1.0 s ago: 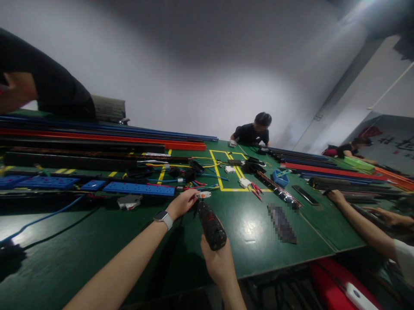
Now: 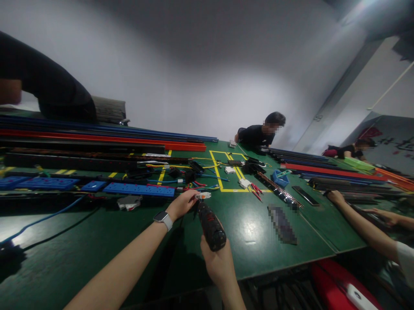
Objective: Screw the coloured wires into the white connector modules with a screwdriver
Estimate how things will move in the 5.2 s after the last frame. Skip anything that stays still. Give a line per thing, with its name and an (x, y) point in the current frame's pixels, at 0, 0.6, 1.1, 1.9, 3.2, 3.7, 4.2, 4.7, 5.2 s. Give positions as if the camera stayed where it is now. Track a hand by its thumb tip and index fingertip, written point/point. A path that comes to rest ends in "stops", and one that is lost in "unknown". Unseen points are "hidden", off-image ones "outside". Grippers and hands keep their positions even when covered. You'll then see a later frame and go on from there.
black cordless screwdriver: (211, 226) (212, 227) (212, 227) (212, 226) (212, 227) (217, 228) (237, 209) (226, 198) (233, 199)
right hand: (205, 235)/(206, 220) (205, 235)/(209, 218) (205, 235)/(208, 218) (205, 236)/(213, 212) (204, 236)/(212, 212) (206, 237)/(205, 236) (233, 216)/(240, 200) (228, 205)/(232, 187) (248, 192)/(251, 189)

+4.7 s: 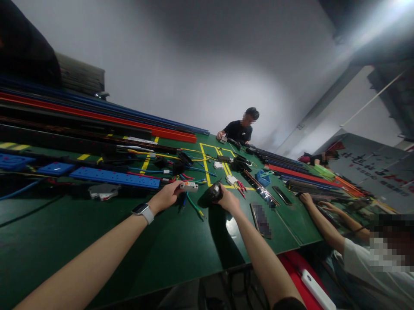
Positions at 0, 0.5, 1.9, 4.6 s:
black cordless screwdriver: (214, 194) (220, 195) (220, 195) (231, 193)
short red wire: hidden (239, 186) (196, 184) (199, 180)
right hand: (215, 201)/(220, 183) (235, 189)/(237, 186) (199, 186)/(195, 184) (225, 200)/(232, 189)

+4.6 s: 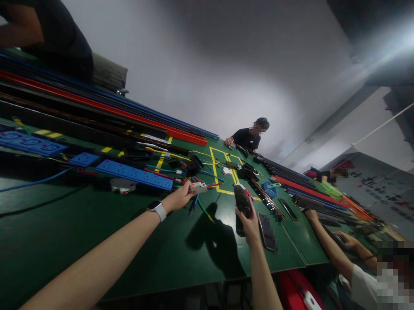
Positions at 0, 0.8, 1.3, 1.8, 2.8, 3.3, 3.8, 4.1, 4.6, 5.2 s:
black cordless screwdriver: (243, 202) (226, 231) stops
short red wire: (213, 185) (215, 197) (212, 193) (215, 197) stops
right hand: (237, 209)/(243, 199) (212, 237)/(214, 230) (210, 237)/(211, 231) (211, 238)/(213, 233) (212, 238)/(219, 219) unknown

